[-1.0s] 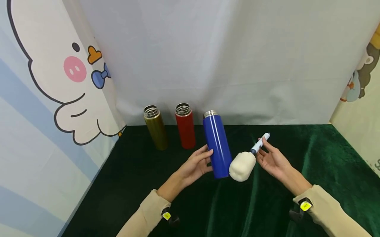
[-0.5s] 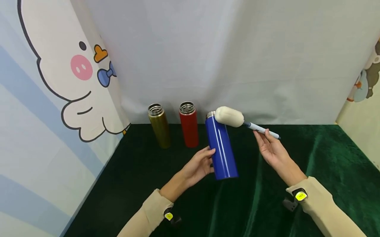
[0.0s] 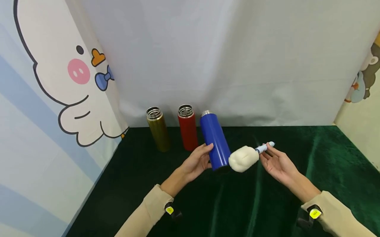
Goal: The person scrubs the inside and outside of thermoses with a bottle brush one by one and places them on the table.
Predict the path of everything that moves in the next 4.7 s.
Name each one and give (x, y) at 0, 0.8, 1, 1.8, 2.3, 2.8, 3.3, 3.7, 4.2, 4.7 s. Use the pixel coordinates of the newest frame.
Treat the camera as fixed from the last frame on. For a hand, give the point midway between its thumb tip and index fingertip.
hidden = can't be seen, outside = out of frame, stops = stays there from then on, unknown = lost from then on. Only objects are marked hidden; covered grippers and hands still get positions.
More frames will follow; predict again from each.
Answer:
blue thermos: (216, 142) (220, 147) (215, 141) (220, 147) (220, 147) (222, 149) (219, 148) (217, 142) (223, 155) (217, 141)
white sponge bottle brush with blue handle: (250, 155) (243, 132) (246, 154) (246, 154) (245, 148) (249, 151) (242, 143) (247, 168) (243, 119) (248, 165)
left hand: (210, 141) (214, 145) (211, 141) (214, 146) (214, 146) (216, 148) (212, 146) (210, 140) (216, 149) (212, 139)
right hand: (258, 142) (260, 134) (258, 142) (256, 140) (258, 145) (257, 141) (255, 138) (252, 144) (257, 122) (253, 141)

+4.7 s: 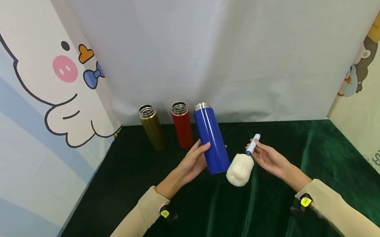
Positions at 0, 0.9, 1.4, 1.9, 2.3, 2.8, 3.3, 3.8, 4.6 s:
blue thermos: (212, 139) (216, 146) (217, 150) (217, 157) (210, 147) (206, 145) (206, 151) (201, 160) (202, 161)
white sponge bottle brush with blue handle: (243, 162) (241, 139) (246, 159) (241, 131) (247, 172) (237, 176) (236, 177) (238, 177) (249, 179)
left hand: (207, 137) (210, 144) (211, 146) (210, 150) (203, 141) (200, 140) (199, 144) (196, 153) (197, 153)
right hand: (247, 138) (250, 131) (243, 135) (250, 129) (253, 142) (249, 141) (247, 143) (246, 148) (252, 147)

